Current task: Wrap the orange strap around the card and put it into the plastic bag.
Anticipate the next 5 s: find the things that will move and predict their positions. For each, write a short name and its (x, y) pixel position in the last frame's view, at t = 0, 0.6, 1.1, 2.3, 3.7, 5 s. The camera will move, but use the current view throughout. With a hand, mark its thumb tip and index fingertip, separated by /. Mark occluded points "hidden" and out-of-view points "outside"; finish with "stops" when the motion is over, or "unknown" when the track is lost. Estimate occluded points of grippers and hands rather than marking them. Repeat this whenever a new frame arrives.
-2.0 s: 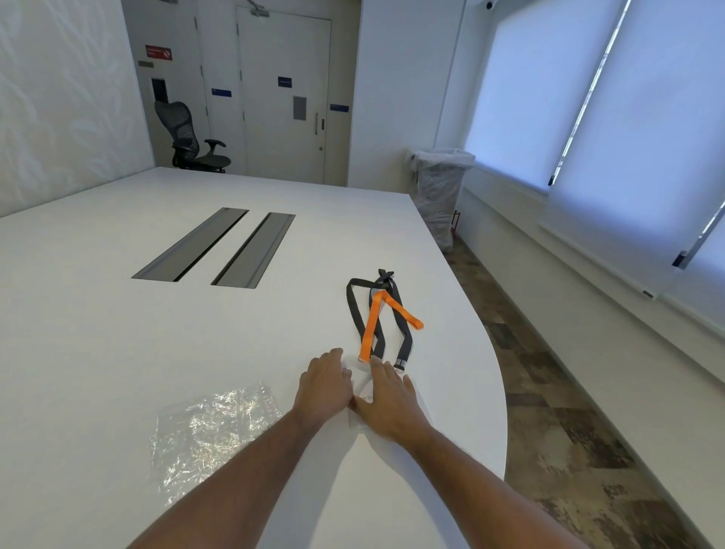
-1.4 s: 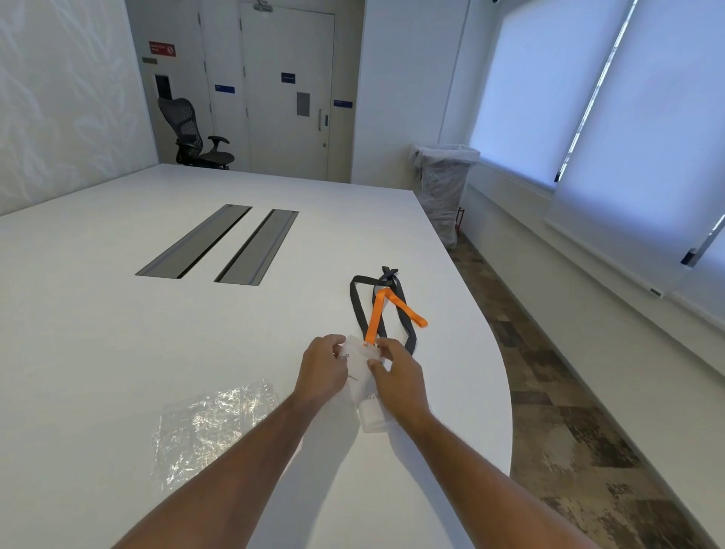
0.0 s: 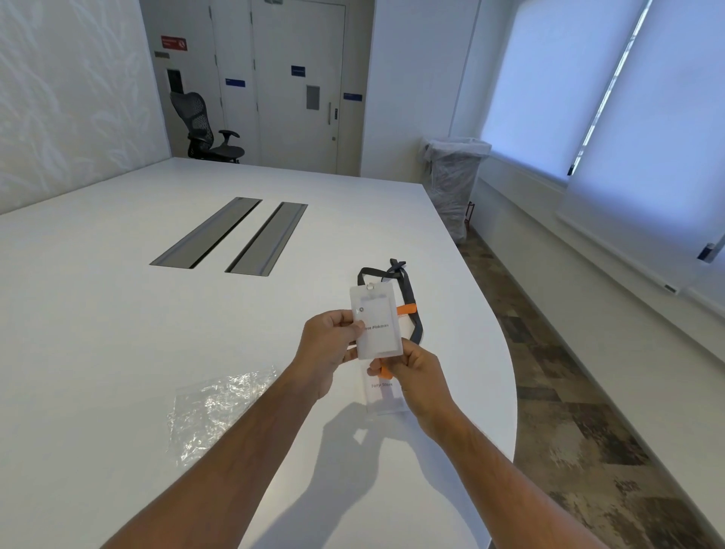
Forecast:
card with orange strap: (376, 320) (365, 309) (375, 328) (385, 345) (359, 300) (381, 367)
left hand: (359, 325)/(366, 319) (351, 313)/(353, 307) (361, 331)/(370, 324) (366, 341)/(375, 333) (346, 302)/(346, 291) (370, 362)/(380, 352)
right hand: (383, 350)/(372, 347) (379, 357)/(401, 319) (382, 340)/(372, 331) (406, 322)/(391, 321) (371, 358)/(382, 328) (394, 325)/(393, 324)

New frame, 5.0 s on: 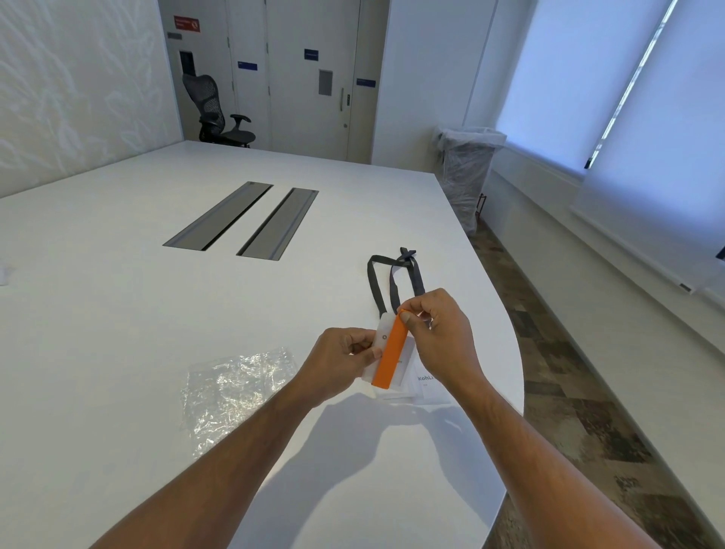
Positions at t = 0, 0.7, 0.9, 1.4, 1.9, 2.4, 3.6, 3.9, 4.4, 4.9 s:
card with orange strap: (391, 352) (362, 382) (343, 386) (333, 387) (334, 388) (334, 389) (389, 310) (371, 311) (362, 331) (367, 338)
clear plastic bag: hidden hidden hidden (258, 389) (259, 390) (254, 386) (312, 372) (315, 376) (315, 379) (316, 385)
left hand: (380, 346)/(390, 337) (351, 375)/(361, 369) (328, 373)/(334, 372) (247, 375)/(238, 347) (247, 376)/(242, 344) (233, 357)/(233, 359) (325, 359)/(312, 366) (328, 365)/(319, 368) (324, 344)/(334, 365) (323, 335)/(342, 362)
right hand: (405, 311)/(404, 310) (377, 353)/(372, 347) (366, 359)/(361, 362) (361, 373)/(357, 370) (362, 376)/(360, 371) (362, 375)/(359, 370) (425, 308)/(422, 299) (408, 306)/(406, 295) (398, 311)/(391, 301) (399, 310)/(392, 300)

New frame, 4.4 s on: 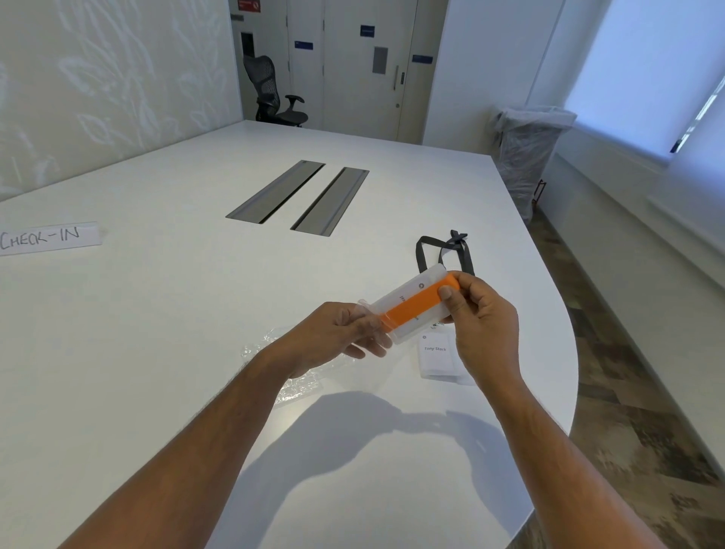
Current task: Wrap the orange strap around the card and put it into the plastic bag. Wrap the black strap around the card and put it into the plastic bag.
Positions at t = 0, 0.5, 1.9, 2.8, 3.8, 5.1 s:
card with orange strap: (413, 304) (419, 311) (372, 355) (375, 356) (388, 348) (378, 304)
clear plastic bag: (365, 346) (366, 352) (370, 358) (373, 362) (391, 364) (368, 308)
left hand: (376, 314)/(384, 336) (376, 305)/(391, 333) (371, 297)/(390, 320) (372, 307)/(386, 323) (374, 353)/(377, 330) (432, 345)/(427, 310)
right hand: (452, 287)/(445, 276) (453, 287)/(447, 275) (394, 321)/(393, 318) (408, 334)/(410, 341) (425, 326)/(417, 333) (446, 362)/(450, 321)

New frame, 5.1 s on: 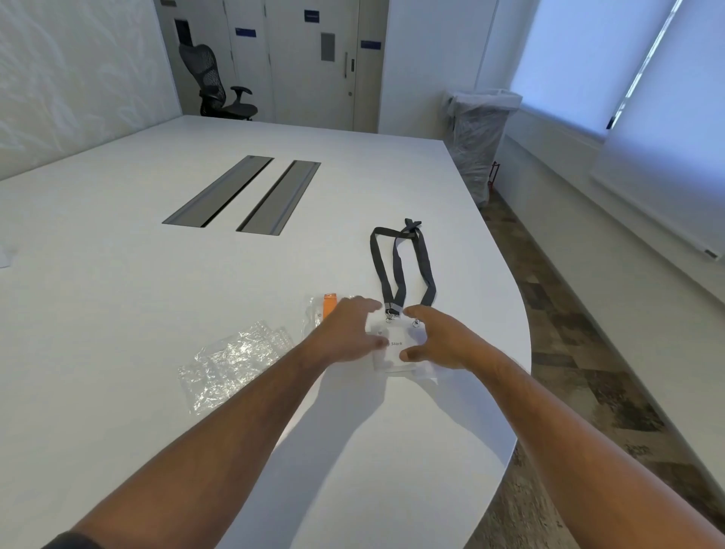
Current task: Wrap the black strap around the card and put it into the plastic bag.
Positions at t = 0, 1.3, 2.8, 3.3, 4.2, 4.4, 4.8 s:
card with black strap: (394, 343) (394, 325) (397, 280) (401, 287) (406, 329) (408, 326) (406, 305)
left hand: (386, 341)/(379, 306) (384, 331)/(384, 292) (384, 290)/(385, 280) (387, 294)/(388, 283) (394, 330)/(401, 319) (394, 328)/(402, 317) (389, 310)/(395, 297)
right hand: (402, 357)/(404, 314) (416, 307)/(409, 292) (408, 330)/(429, 285) (406, 319)/(409, 290) (441, 280)/(418, 267) (445, 281)/(419, 273) (409, 318)/(406, 290)

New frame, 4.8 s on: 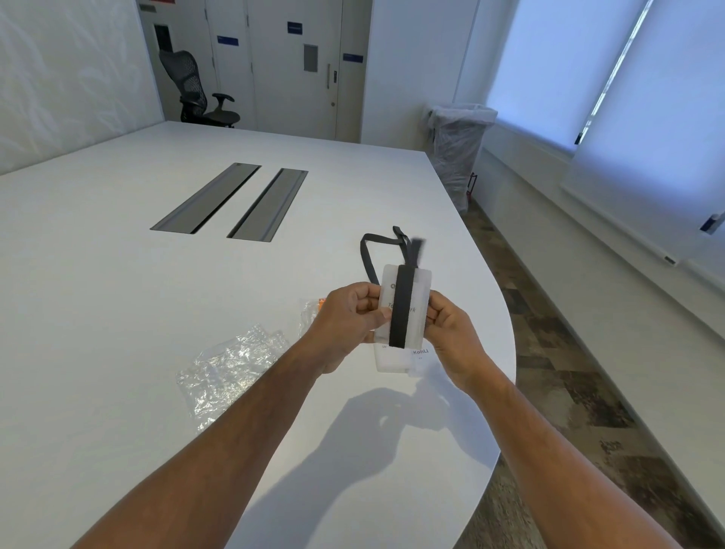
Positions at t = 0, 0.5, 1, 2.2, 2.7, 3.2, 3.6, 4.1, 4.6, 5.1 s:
card with black strap: (403, 307) (384, 278) (374, 278) (387, 333) (366, 355) (346, 378) (347, 380) (348, 379) (361, 367) (410, 288)
clear plastic bag: (230, 374) (230, 374) (230, 374) (230, 374) (230, 374) (230, 374) (262, 362) (263, 361) (245, 366) (307, 363)
left hand: (388, 311)/(394, 299) (372, 287)/(372, 277) (363, 284)/(361, 277) (373, 333)/(377, 328) (352, 354)/(360, 346) (268, 333)/(266, 318) (264, 349)/(254, 320) (263, 348)/(253, 320) (265, 316)/(277, 326) (334, 332)/(322, 327)
right hand: (406, 319)/(403, 293) (394, 330)/(386, 318) (386, 337)/(405, 299) (396, 311)/(393, 309) (376, 328)/(372, 319) (364, 357)/(358, 348) (366, 358)/(360, 348) (366, 358)/(361, 349) (382, 349)/(377, 341) (434, 291)/(437, 281)

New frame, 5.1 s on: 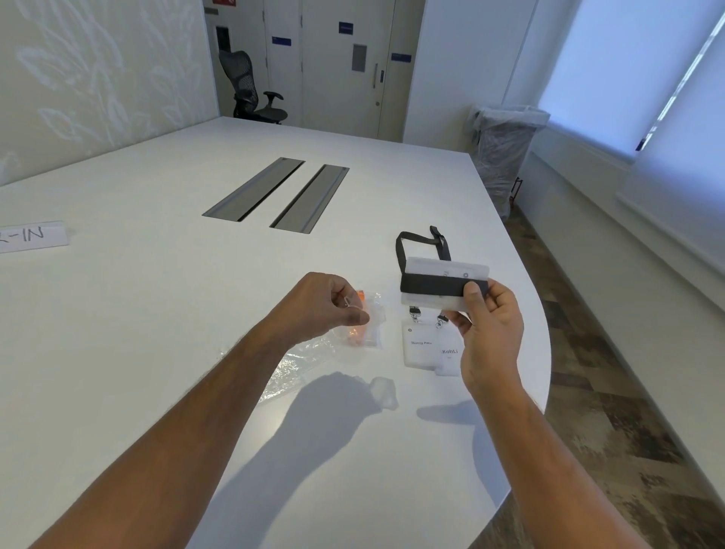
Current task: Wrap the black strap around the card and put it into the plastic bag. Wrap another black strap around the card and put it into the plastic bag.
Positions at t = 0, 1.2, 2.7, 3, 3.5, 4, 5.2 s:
card with black strap: (444, 285) (390, 327) (364, 373) (376, 362) (330, 300) (323, 310) (320, 314)
clear plastic bag: (346, 334) (369, 346) (367, 377) (378, 371) (330, 305) (322, 311) (318, 314)
left hand: (365, 321)/(355, 316) (391, 313)/(392, 318) (362, 323)/(370, 334) (367, 359)/(363, 361) (315, 313)/(322, 304) (314, 311)/(307, 314) (425, 369)/(409, 326)
right hand: (469, 289)/(472, 280) (407, 305)/(408, 289) (397, 347)/(391, 334) (411, 339)/(408, 327) (436, 339)/(427, 328) (449, 340)/(441, 330) (427, 362)/(425, 314)

